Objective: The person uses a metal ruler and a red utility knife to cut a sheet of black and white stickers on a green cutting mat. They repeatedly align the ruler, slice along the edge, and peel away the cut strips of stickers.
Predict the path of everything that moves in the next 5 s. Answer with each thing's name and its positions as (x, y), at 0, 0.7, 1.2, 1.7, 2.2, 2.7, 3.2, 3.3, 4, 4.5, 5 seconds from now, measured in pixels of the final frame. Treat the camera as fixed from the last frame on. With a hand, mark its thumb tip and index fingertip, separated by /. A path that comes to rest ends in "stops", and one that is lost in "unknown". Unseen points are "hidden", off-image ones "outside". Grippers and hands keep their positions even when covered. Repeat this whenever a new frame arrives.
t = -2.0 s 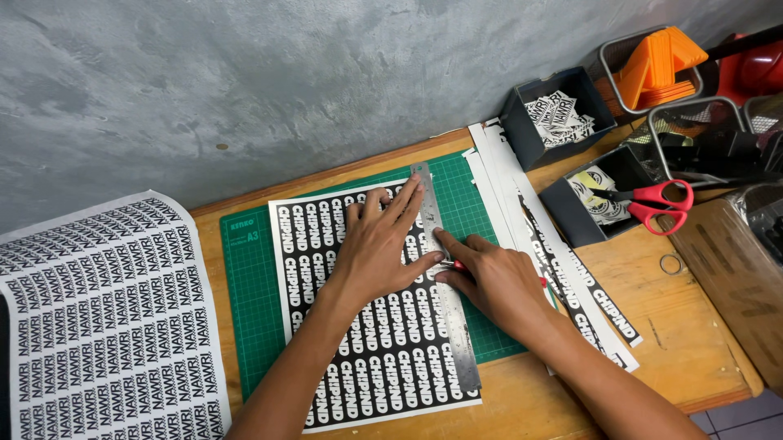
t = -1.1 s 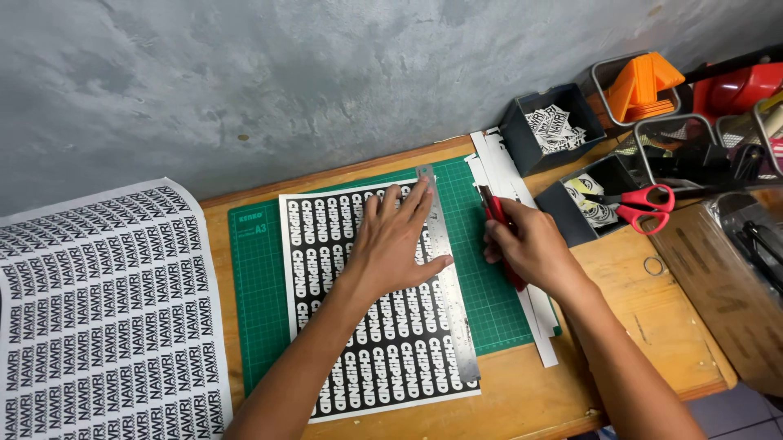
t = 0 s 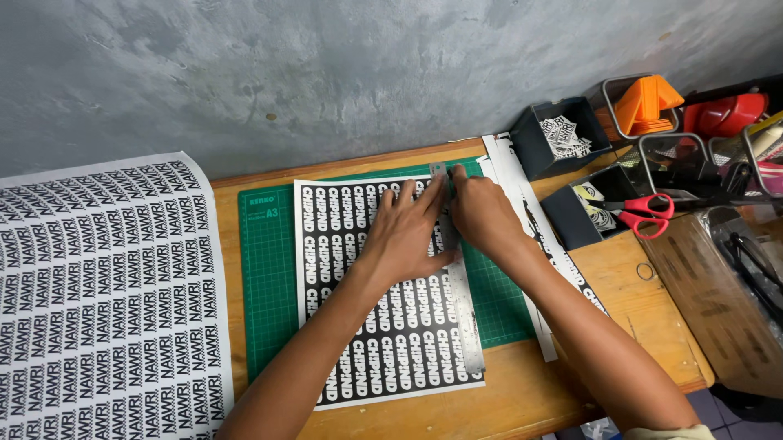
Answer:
metal ruler: (456, 268) (457, 270) (452, 275) (429, 286) (449, 280) (454, 287) (446, 264) (445, 261) (450, 257) stops
red utility knife: (471, 188) (481, 186) (455, 172) (495, 177) (470, 227) (469, 225) (467, 234) stops
black CHIPIND sticker sheet: (385, 290) (385, 290) (385, 290) (385, 290) (406, 284) (406, 287) (402, 280) (401, 276) stops
left hand: (456, 257)/(444, 187) (459, 260)/(441, 192) (455, 263)/(437, 198) (429, 283)/(417, 207) (452, 304)/(427, 201) (470, 290)/(428, 206) (451, 253)/(433, 189) (453, 252)/(434, 185) (460, 249)/(443, 182) stops
right hand: (462, 200)/(458, 173) (475, 198)/(481, 175) (454, 183)/(453, 159) (491, 188)/(496, 165) (459, 245)/(462, 212) (465, 239)/(459, 211) (461, 246)/(458, 210) stops

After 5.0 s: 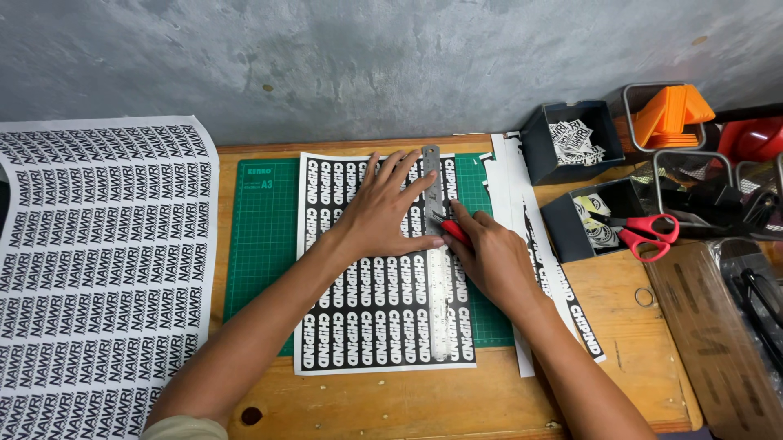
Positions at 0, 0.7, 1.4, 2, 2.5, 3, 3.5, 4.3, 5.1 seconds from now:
left hand: (446, 245)/(435, 176) (449, 248)/(438, 179) (446, 250)/(439, 177) (450, 250)/(435, 171) (448, 252)/(436, 172) (447, 255)/(435, 174) (449, 263)/(435, 177) (449, 268)/(435, 178) (451, 272)/(436, 178)

